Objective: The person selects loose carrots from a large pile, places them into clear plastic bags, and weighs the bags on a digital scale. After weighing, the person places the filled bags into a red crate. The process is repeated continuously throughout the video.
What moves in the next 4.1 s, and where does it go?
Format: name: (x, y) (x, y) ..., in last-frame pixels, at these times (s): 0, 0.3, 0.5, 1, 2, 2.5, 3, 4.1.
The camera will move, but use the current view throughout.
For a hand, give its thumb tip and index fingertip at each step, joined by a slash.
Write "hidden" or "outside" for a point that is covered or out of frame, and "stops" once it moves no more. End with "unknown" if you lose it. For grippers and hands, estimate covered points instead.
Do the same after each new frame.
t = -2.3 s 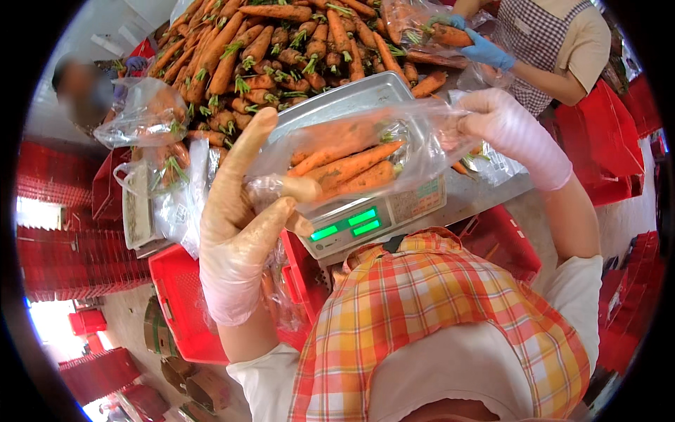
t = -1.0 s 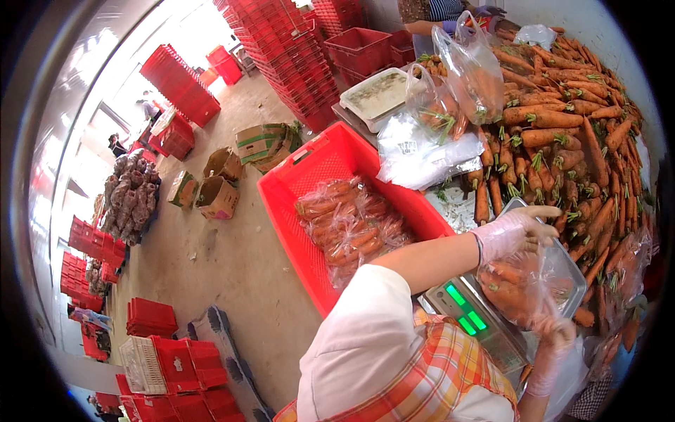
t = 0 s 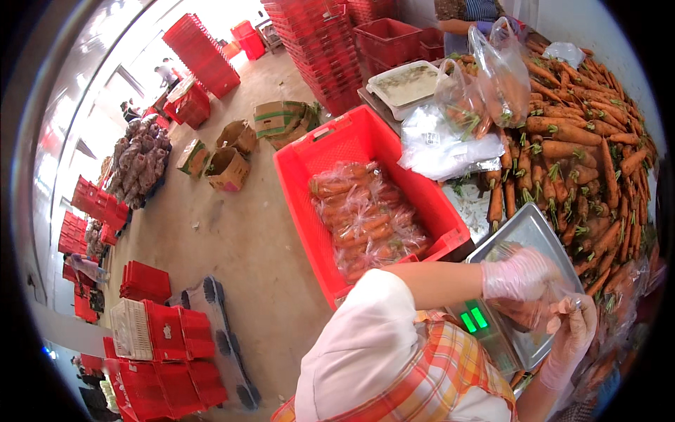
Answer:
clear plastic bag of carrots: (522, 301) (449, 221) (344, 187) (375, 228) (364, 225) stops
left hand: (539, 286)/(551, 279) (441, 199)/(443, 183) (337, 165)/(337, 166) (379, 199)/(378, 200) (468, 206)/(471, 180) (439, 238)/(438, 208) (439, 225)/(442, 209) (539, 204)/(547, 177)
right hand: (576, 307)/(567, 307) (583, 295)/(579, 270) (579, 289)/(576, 276) (570, 291)/(567, 279) (565, 273)/(561, 263) (554, 248)/(549, 240) (564, 288)/(558, 277) (640, 262)/(653, 274)

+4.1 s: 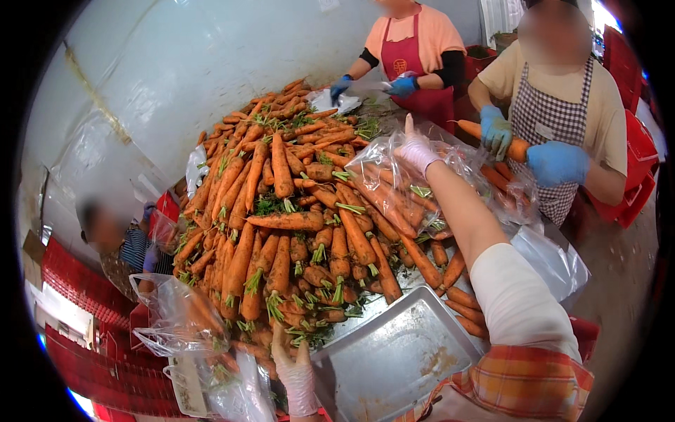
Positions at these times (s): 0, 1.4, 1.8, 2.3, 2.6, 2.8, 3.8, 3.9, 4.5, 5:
clear plastic bag of carrots: (427, 174) outside outside (381, 369) (380, 362) (377, 363) (380, 373) (378, 372) (391, 374) (387, 379)
short thick carrot: hidden hidden outside hidden hidden hidden (353, 379) (352, 378) hidden hidden
left hand: (304, 344)/(278, 324) outside outside/(306, 415) (340, 414)/(305, 379) (331, 374)/(305, 347) (331, 376)/(305, 351) (324, 376)/(325, 359) (326, 374)/(325, 358) (318, 363)/(338, 351) (301, 391)/(268, 364)
right hand: (393, 149)/(410, 119) (427, 377)/(415, 364) outside (369, 387)/(360, 379) (349, 372)/(346, 369) (344, 372)/(347, 368) (351, 398)/(346, 370) (352, 398)/(346, 370) (349, 392)/(341, 374) (361, 383)/(354, 370)

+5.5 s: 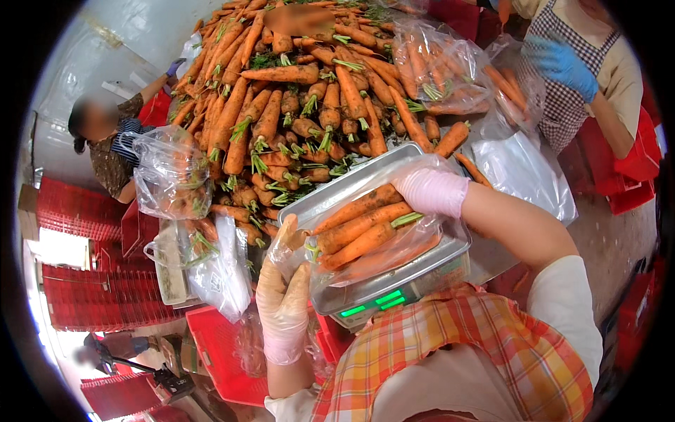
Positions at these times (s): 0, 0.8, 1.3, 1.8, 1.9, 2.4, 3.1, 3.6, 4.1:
clear plastic bag of carrots: (371, 232) (382, 237) (384, 233) (386, 236) (389, 235) (390, 228) (359, 244) (377, 235) (370, 239)
short thick carrot: hidden (383, 196) (360, 189) (377, 190) (371, 186) (380, 183) (397, 208) (412, 231) (412, 231)
left hand: (307, 270)/(285, 223) (384, 211)/(371, 167) (370, 207)/(363, 176) (386, 205)/(375, 168) (383, 202)/(369, 163) (357, 205)/(351, 158) (307, 324)/(296, 269) (381, 288)/(380, 237) (324, 330)/(336, 271)
right hand: (423, 196)/(413, 189) (407, 196)/(386, 169) (396, 137)/(386, 128) (394, 133)/(371, 138) (398, 148)/(378, 138) (424, 177)/(404, 152) (426, 234)/(414, 206) (454, 222)/(454, 218) (415, 241)/(410, 225)

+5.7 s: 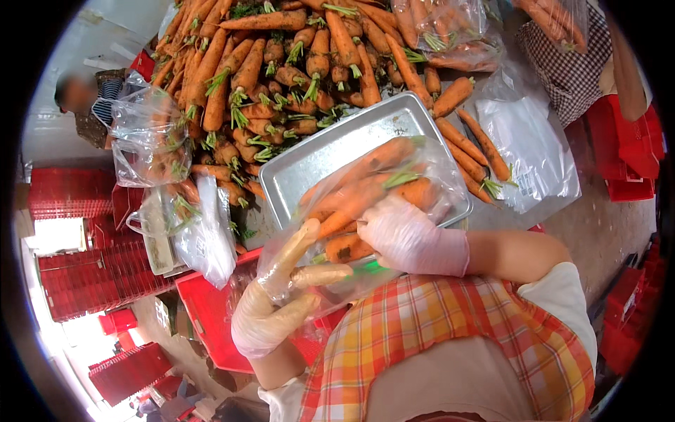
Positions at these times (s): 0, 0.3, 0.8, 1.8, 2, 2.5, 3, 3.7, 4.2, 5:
clear plastic bag of carrots: (369, 200) (372, 201) (388, 187) (367, 205) (359, 216) (358, 258) (370, 233) (370, 202) stops
short thick carrot: (413, 196) (363, 198) (373, 180) (356, 247) (362, 254) hidden hidden hidden hidden hidden
left hand: (315, 304)/(299, 229) (288, 217)/(268, 165) (372, 204)/(333, 141) (259, 321)/(275, 200) (276, 313)/(281, 222) (257, 299)/(176, 270) (326, 282)/(246, 229) (262, 239)/(219, 186) (269, 220)/(231, 169) (281, 207)/(251, 166)
right hand: (381, 245)/(373, 231) (387, 214)/(364, 183) (371, 198)/(352, 182) (363, 256)/(348, 225) (387, 230)/(377, 211) (525, 141)/(508, 125) (386, 225)/(365, 220) (484, 188)/(486, 181) (497, 176)/(500, 167) (486, 186)/(483, 179)

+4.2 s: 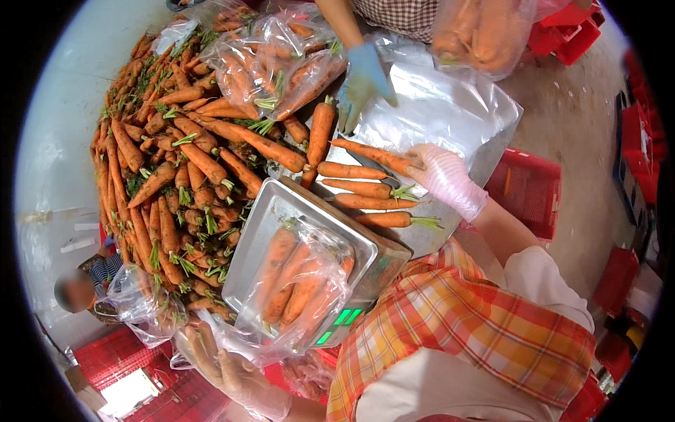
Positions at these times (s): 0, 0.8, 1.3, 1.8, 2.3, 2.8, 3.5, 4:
slim orange carrot: (371, 203) (371, 203) (371, 205) (360, 217) (305, 290) stops
left hand: (222, 352)/(189, 332) (221, 343)/(197, 324) (220, 341)/(194, 321) (224, 351)/(198, 331) (217, 398)/(187, 395) (262, 382)/(190, 389) (209, 355)/(180, 335) (212, 361)/(188, 340)
right hand: (408, 172)/(409, 158) (402, 191)/(398, 183) (405, 212)/(406, 199) (401, 243)/(392, 222) (399, 218)/(394, 172) (386, 226)/(373, 186) (381, 182)/(367, 155) (272, 141)/(262, 117)

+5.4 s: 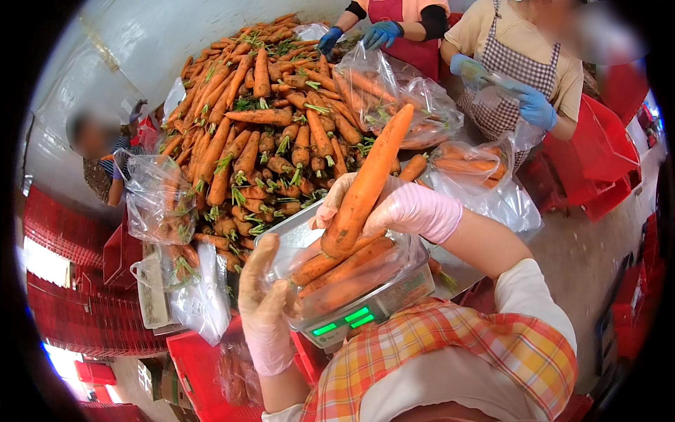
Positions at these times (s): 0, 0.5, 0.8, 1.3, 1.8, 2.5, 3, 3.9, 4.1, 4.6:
clear plastic bag of carrots: (343, 269) (331, 274) (329, 277) (337, 275) (339, 319) (366, 282) (355, 275) (328, 279) (322, 280) (344, 271)
large long carrot: (368, 181) (400, 239) (350, 250) (341, 261) hidden hidden hidden hidden hidden hidden
left hand: (287, 282)/(266, 243) (293, 336)/(266, 268) (300, 352)/(274, 275) (293, 340)/(267, 270) (333, 330)/(317, 283) (251, 253)/(236, 205) (294, 255)/(301, 236) (313, 257)/(316, 230) (362, 280)/(348, 243) (335, 241)/(336, 219)
right hand: (362, 244)/(329, 215) (372, 290)/(342, 266) (340, 277)/(326, 256) (365, 242)/(361, 223) (365, 265)/(336, 211) (329, 251)/(320, 233) (356, 265)/(350, 262) (379, 279)/(366, 286) (391, 268)/(384, 277) (397, 228)/(393, 234)

